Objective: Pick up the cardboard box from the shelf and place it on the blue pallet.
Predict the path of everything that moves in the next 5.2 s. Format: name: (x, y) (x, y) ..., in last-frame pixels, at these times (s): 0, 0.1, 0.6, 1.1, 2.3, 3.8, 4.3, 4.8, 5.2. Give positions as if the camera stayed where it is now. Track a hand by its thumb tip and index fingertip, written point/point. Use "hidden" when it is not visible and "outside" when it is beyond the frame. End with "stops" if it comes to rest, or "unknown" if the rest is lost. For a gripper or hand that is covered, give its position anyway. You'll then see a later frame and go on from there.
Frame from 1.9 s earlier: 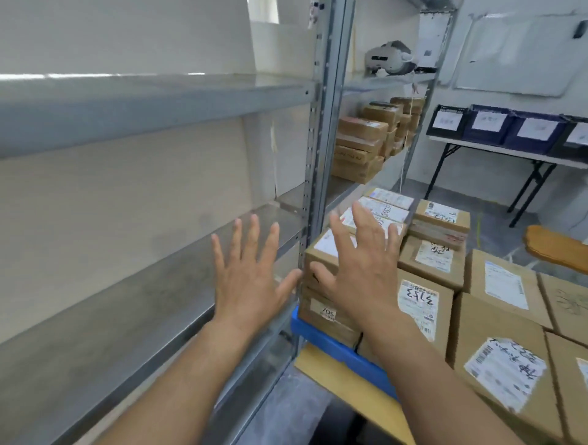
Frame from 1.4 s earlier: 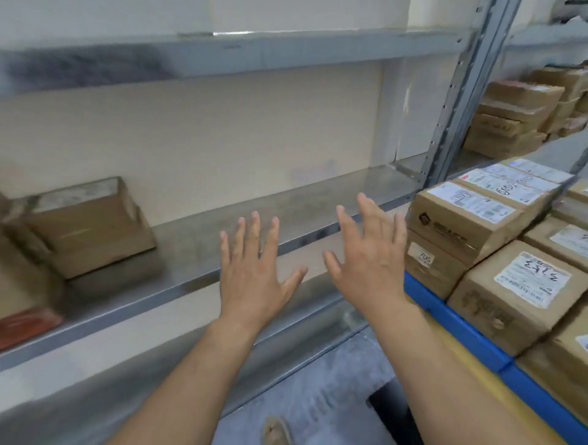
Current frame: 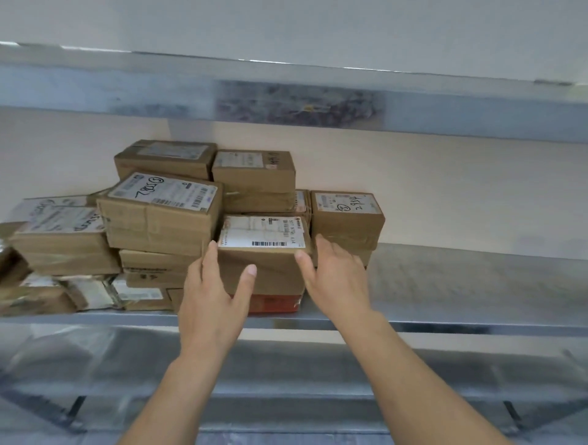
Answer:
cardboard box with glossy white label: (264, 252) (266, 252) (284, 254) (352, 272) outside outside outside outside outside
left hand: (251, 265)/(211, 237) (243, 260)/(217, 241) (247, 251)/(240, 238) (332, 289)/(315, 254) outside outside outside outside outside
right hand: (299, 245)/(316, 230) (298, 241)/(312, 237) (317, 246)/(323, 239) (388, 281)/(386, 261) outside unknown

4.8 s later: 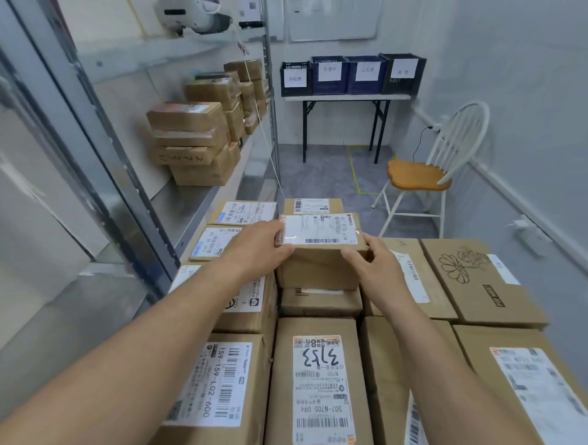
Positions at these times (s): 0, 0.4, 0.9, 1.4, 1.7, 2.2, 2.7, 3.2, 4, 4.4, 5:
cardboard box with glossy white label: (320, 248) (318, 246) (307, 245) (314, 236) stops
left hand: (291, 243)/(282, 244) (291, 243)/(285, 233) (284, 248)/(273, 211) (171, 347)/(145, 311) outside unknown
right hand: (345, 247)/(353, 231) (341, 241)/(349, 227) (329, 250)/(335, 227) (196, 330)/(197, 305) outside unknown

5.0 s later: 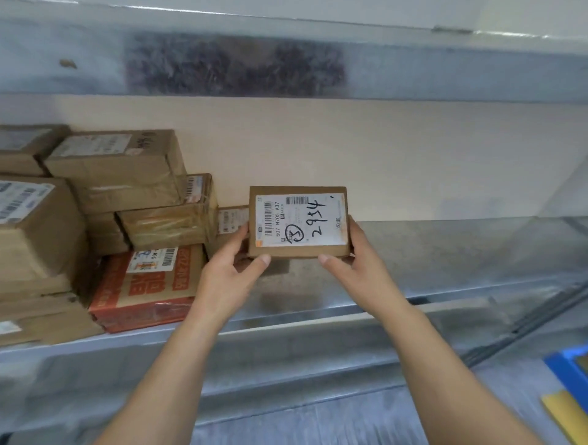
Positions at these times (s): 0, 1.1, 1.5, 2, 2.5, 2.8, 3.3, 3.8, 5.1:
cardboard box marked 2954: (299, 222) outside outside outside outside outside outside outside outside
left hand: (266, 256)/(249, 216) (565, 306)/(560, 249) outside outside outside outside outside outside outside
right hand: (321, 256)/(326, 217) outside outside outside outside outside outside outside outside

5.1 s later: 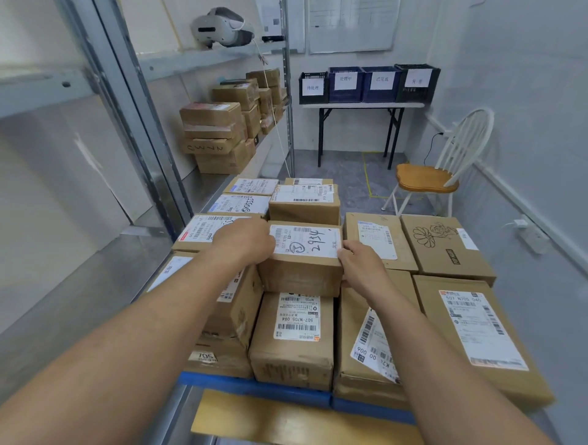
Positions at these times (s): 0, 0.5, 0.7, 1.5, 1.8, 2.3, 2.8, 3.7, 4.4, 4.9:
cardboard box with black diamond logo: (207, 294) (207, 294) (207, 294) (207, 294) (207, 294) (207, 294) (207, 294) (207, 294) (197, 301) (204, 294)
left hand: (262, 234)/(262, 245) (259, 241)/(259, 253) (260, 244)/(258, 254) (278, 197)/(280, 187) (271, 201)/(275, 189) (279, 174)/(285, 180) (292, 169)/(290, 186) (231, 225)/(218, 211) (136, 276)/(139, 273) (174, 329)/(169, 296)
right hand: (343, 250)/(331, 257) (342, 257)/(338, 268) (340, 255)/(336, 267) (337, 209)/(330, 210) (340, 216)/(336, 225) (343, 173)/(339, 188) (334, 170)/(329, 190) (300, 234)/(307, 215) (201, 349)/(240, 312) (223, 336)/(246, 294)

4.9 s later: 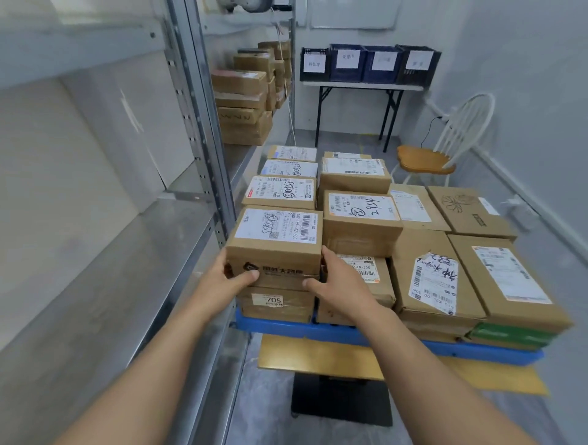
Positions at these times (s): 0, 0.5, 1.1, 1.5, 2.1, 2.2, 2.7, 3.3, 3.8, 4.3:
left hand: (258, 273)/(246, 246) (254, 276)/(250, 253) (244, 337)/(213, 301) outside unknown
right hand: (301, 278)/(313, 245) (306, 276)/(312, 252) (296, 332)/(299, 319) outside/(253, 436) unknown

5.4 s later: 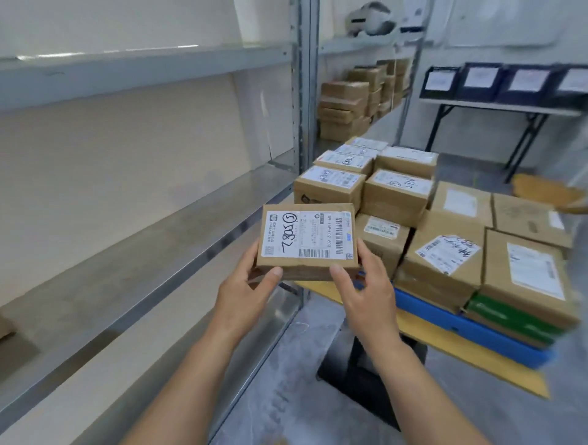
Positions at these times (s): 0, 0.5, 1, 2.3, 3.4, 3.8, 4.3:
cardboard box marked circled 5 and 5082: (307, 240) (392, 201) (390, 206) (384, 208) hidden hidden hidden
left hand: (278, 270)/(269, 233) (361, 210)/(359, 187) (364, 205)/(365, 185) (322, 250)/(319, 239) (23, 399)/outside outside outside
right hand: (333, 265)/(353, 233) (412, 213)/(434, 203) (409, 218)/(424, 211) (348, 269)/(348, 246) (38, 400)/(69, 327) outside outside

